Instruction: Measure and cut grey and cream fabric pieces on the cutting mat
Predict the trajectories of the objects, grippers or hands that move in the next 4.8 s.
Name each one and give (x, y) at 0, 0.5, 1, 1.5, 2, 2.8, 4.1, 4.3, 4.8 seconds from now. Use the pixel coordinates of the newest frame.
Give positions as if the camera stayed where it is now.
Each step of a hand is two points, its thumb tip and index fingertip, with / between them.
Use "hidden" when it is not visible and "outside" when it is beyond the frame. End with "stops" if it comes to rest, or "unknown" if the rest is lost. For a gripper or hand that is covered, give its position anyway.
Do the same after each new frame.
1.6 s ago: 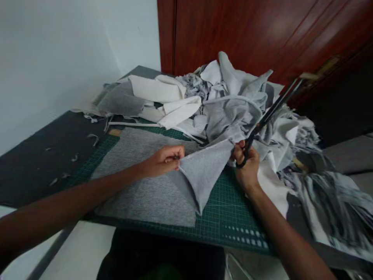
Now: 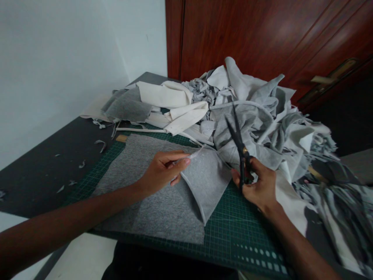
black tailor's scissors: (244, 151) (218, 169) (215, 169) (214, 168) stops
folded grey fabric piece with seams: (206, 179) (199, 183) (199, 183) (200, 183) (200, 183) (199, 182) stops
left hand: (192, 163)/(192, 168) (186, 163)/(185, 167) (186, 162)/(188, 165) (187, 161)/(186, 167) (186, 161)/(187, 166) (184, 157)/(186, 159) (187, 157)/(185, 162) (188, 156)/(184, 162) (190, 156)/(182, 162)
right hand: (232, 170)/(240, 173) (230, 188)/(228, 184) (231, 189)/(228, 186) (231, 187)/(228, 187) (231, 184)/(229, 189) (229, 186)/(228, 187) (230, 187)/(231, 194) (232, 189)/(230, 193) (229, 187)/(229, 192)

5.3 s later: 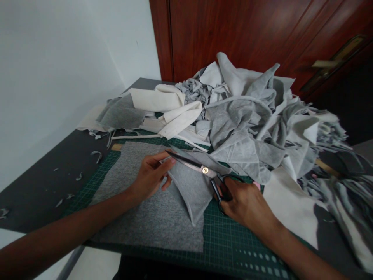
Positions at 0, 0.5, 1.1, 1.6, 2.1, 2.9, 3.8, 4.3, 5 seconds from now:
left hand: (179, 160)/(175, 167) (181, 161)/(174, 169) (178, 158)/(176, 164) (179, 160)/(178, 164) (181, 160)/(174, 169) (179, 160)/(177, 168) (181, 159)/(175, 168) (181, 160)/(176, 165) (181, 158)/(179, 160)

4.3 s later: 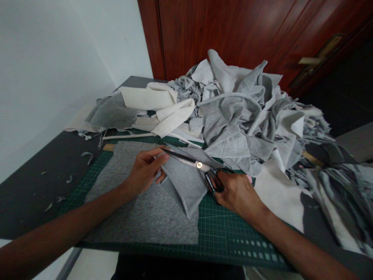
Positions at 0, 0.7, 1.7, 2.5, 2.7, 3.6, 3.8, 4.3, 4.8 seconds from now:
black tailor's scissors: (200, 166) (201, 161) (202, 163) (210, 152) (224, 141) (230, 142) (236, 146) stops
folded grey fabric piece with seams: (187, 180) (188, 178) (186, 180) (189, 174) (191, 174) (195, 180) (193, 181) (196, 173) (198, 145)
left hand: (173, 157)/(169, 163) (173, 155)/(172, 157) (172, 156)/(167, 165) (173, 156)/(177, 155) (173, 156)/(178, 151) (171, 171)/(181, 142) (171, 174)/(182, 143) (180, 167)/(184, 151) (163, 139)/(157, 141)
right hand: (218, 184)/(218, 188) (223, 184)/(218, 184) (218, 182)/(218, 185) (222, 174)/(224, 177) (235, 160)/(236, 159) (228, 152)/(225, 153) (203, 153)/(199, 151) (203, 137)/(205, 145) (260, 97)/(248, 118)

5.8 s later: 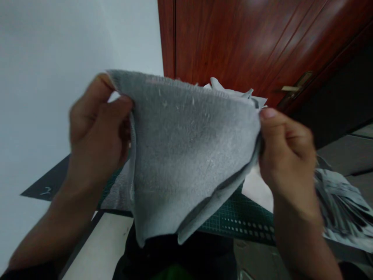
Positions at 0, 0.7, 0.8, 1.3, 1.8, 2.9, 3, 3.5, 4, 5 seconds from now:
folded grey fabric piece with seams: (186, 148) (171, 184) (169, 187) (172, 183) (173, 181) (173, 184) (174, 184) (177, 182) (197, 172) (236, 155)
right hand: (260, 115)/(247, 145) (196, 158)/(189, 152) (192, 166)/(184, 161) (194, 164)/(198, 167) (200, 167)/(194, 158) (191, 196)/(195, 199) (192, 186)/(200, 190) (201, 169)/(204, 176) unknown

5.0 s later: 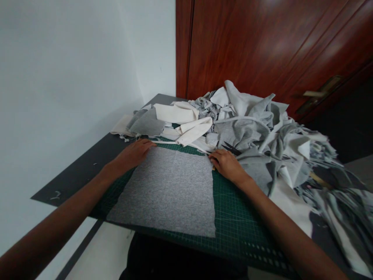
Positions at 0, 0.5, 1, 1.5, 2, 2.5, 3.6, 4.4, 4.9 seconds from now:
wooden ruler: hidden hidden hidden hidden (144, 148) (215, 160) (182, 148) (176, 146) (180, 145)
left hand: (150, 147)/(156, 148) (142, 150)/(145, 148) (143, 149)/(143, 148) (145, 146)/(145, 146) (143, 146)/(144, 146) (145, 145)/(147, 144) (147, 143)/(148, 143) (137, 133)/(131, 146) (139, 134)/(136, 145)
right hand: (212, 159)/(208, 159) (215, 167)/(214, 164) (214, 167)/(213, 165) (216, 164)/(214, 162) (215, 163)/(214, 161) (216, 163)/(216, 160) (219, 156)/(217, 154) (216, 150)/(217, 157) (220, 150)/(219, 153)

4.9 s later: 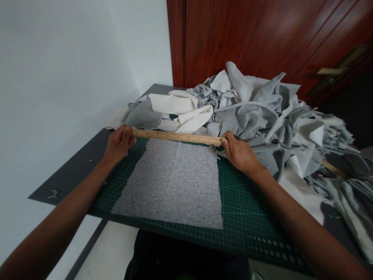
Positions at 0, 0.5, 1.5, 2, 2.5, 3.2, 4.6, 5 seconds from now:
flat grey fabric rectangle: (175, 181) (180, 179) (170, 189) (162, 185) stops
wooden ruler: (177, 137) (179, 137) (169, 160) (168, 167) (189, 142) (161, 169) (185, 142) (175, 156)
left hand: (130, 127)/(130, 139) (135, 129)/(133, 142) (150, 231)/(164, 210) (188, 207)/(198, 193) (189, 212)/(201, 194) stops
right hand: (221, 140)/(221, 144) (222, 140)/(221, 144) (210, 161)/(211, 165) (203, 177)/(208, 179) (215, 157)/(220, 161) (202, 176)/(208, 180) (212, 155)/(213, 160) (210, 162)/(210, 164)

